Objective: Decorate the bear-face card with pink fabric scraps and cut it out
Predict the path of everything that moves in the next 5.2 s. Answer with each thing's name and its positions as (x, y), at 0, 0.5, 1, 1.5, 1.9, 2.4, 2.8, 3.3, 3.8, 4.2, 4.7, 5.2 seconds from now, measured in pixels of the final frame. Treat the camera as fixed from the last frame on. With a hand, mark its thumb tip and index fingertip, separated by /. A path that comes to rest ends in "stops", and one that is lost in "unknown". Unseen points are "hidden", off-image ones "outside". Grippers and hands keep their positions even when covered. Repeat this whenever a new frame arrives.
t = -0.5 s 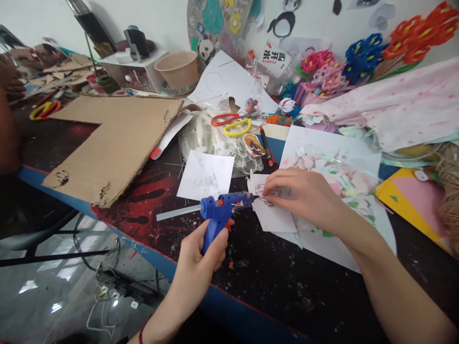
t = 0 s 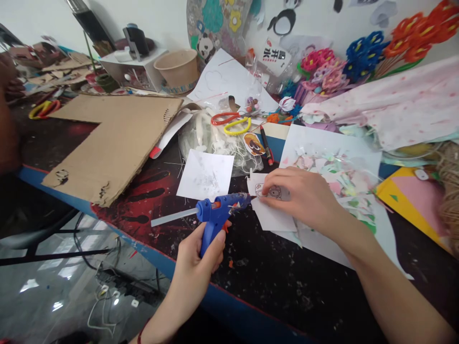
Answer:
blue hot glue gun: (217, 214) (222, 213) (225, 215) (224, 215) (224, 215) (216, 217) (201, 191) (198, 186) stops
bear-face card with pink fabric backing: (272, 203) (272, 203) (272, 203) (272, 203) (272, 203) (273, 203) (273, 202) (272, 198) (312, 192) (298, 208) (309, 223) (291, 221)
left hand: (225, 229)/(228, 231) (230, 229)/(231, 231) (232, 233)/(233, 233) (231, 234)/(233, 235) (232, 235)/(232, 238) (216, 234)/(213, 223) (195, 213)/(187, 191) (191, 207)/(178, 186) (201, 214)/(199, 195) (254, 228)/(269, 213) (301, 236)/(297, 210) (296, 238)/(293, 211)
right hand: (265, 194)/(269, 198) (263, 193)/(267, 197) (268, 191)/(267, 197) (269, 191)/(267, 197) (270, 191)/(268, 196) (272, 193)/(267, 197) (280, 205)/(262, 196) (277, 224)/(273, 219) (348, 200)/(333, 200) (335, 203)/(321, 197) (338, 215)/(331, 219) (305, 231)/(284, 208)

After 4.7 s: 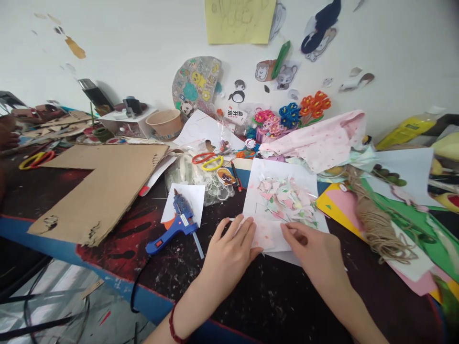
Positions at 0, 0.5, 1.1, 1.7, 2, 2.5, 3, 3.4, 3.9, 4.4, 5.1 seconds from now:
bear-face card with pink fabric backing: (267, 235) (254, 235) (255, 234) (252, 234) (290, 206) (320, 199) (456, 73) outside (422, 69) (413, 68) (418, 79)
left hand: (260, 246)/(258, 226) (258, 248)/(255, 227) (245, 244)/(249, 232) (244, 250)/(252, 238) (251, 198)/(257, 179) (292, 193)/(290, 196) (383, 100)/(379, 98) (435, 34)/(392, 86) (397, 56)/(352, 97) (396, 58)/(340, 100) (413, 3)/(357, 84)
right hand: (284, 226)/(284, 230) (265, 242)/(249, 226) (253, 243)/(244, 224) (257, 245)/(249, 226) (295, 204)/(295, 222) (354, 180)/(340, 201) unknown

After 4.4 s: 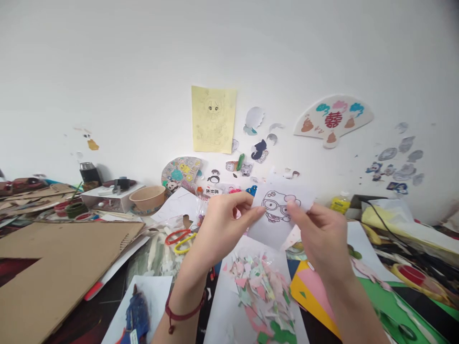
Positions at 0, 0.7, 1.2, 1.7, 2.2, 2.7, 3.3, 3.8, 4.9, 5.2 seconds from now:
bear-face card with pink fabric backing: (278, 209) (285, 212) (276, 211) (268, 209) (267, 208) (269, 206) (272, 208) (267, 210) (265, 213) (263, 209)
left hand: (266, 208)/(250, 223) (260, 194)/(255, 216) (246, 189)/(244, 211) (260, 198)/(253, 212) (259, 194)/(255, 209) (260, 194)/(255, 210) (270, 204)/(267, 208) (264, 197)/(258, 213) (269, 206)/(261, 210) (259, 201)/(254, 209)
right hand: (287, 206)/(293, 223) (285, 209)/(283, 208) (278, 207)/(276, 213) (282, 208)/(285, 224) (277, 217)/(272, 206) (276, 218)/(271, 205) (274, 214)/(269, 210) (272, 213)/(271, 223) (274, 209)/(272, 217) (269, 211)/(272, 216)

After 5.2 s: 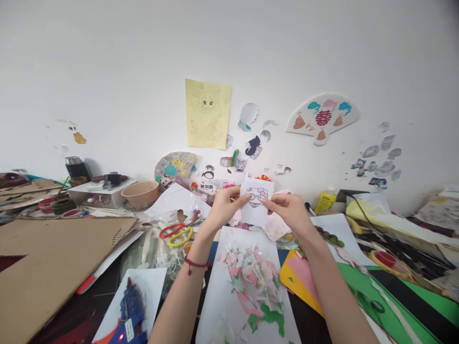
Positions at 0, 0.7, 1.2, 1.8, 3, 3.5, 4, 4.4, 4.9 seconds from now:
bear-face card with pink fabric backing: (255, 201) (248, 200) (248, 199) (253, 201) (245, 187) (237, 195) (241, 194) (265, 197) (251, 212)
left hand: (251, 194)/(247, 202) (242, 193)/(240, 202) (237, 191)/(245, 194) (248, 196)/(236, 208) (235, 184)/(235, 194) (232, 189)/(233, 191) (237, 184)/(237, 188) (267, 208)/(266, 212) (254, 207)/(244, 211)
right hand: (261, 202)/(263, 208) (259, 201)/(257, 207) (268, 195)/(260, 189) (259, 200)/(263, 208) unknown

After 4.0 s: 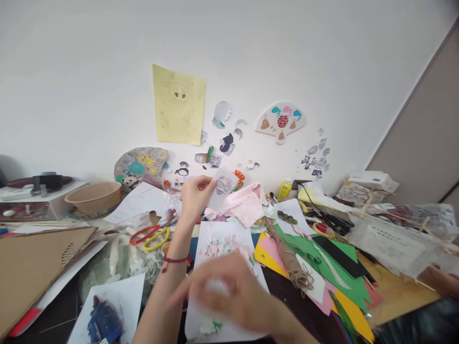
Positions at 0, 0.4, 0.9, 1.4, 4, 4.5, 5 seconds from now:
bear-face card with pink fabric backing: (222, 188) (243, 189) (230, 204) (230, 209) (238, 206) stops
left hand: (218, 179)/(218, 182) (244, 198)/(243, 202) (232, 200)/(223, 204) (231, 207)/(226, 210) unknown
right hand: (242, 229)/(236, 202) (246, 195)/(237, 193) (232, 209)/(233, 213) (234, 212)/(233, 215) (242, 212)/(241, 218) (241, 213)/(241, 222) (241, 214)/(240, 222)

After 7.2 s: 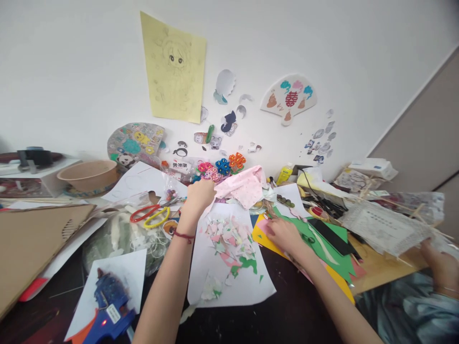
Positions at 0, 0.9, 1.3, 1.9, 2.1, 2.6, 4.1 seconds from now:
bear-face card with pink fabric backing: (212, 201) (206, 203) (204, 204) (204, 204) (204, 204) (204, 204) hidden
pink paper sheet: (267, 228) (267, 228) (267, 228) (300, 256) (297, 254) (303, 249) (304, 199)
bundle of jute twine: (270, 210) (270, 210) (328, 235) (363, 231) (356, 232) (358, 218) (366, 251)
left hand: (213, 191)/(212, 192) (215, 203)/(209, 197) (278, 247)/(277, 240) (286, 254)/(283, 236) (285, 251)/(280, 236) (307, 260)/(299, 254) (270, 158)/(266, 162)
right hand: (271, 229)/(270, 231) (276, 235)/(275, 229) (305, 255)/(298, 238) (316, 245)/(307, 235) (306, 264)/(301, 237) (318, 246)/(310, 231) (314, 257)/(310, 233)

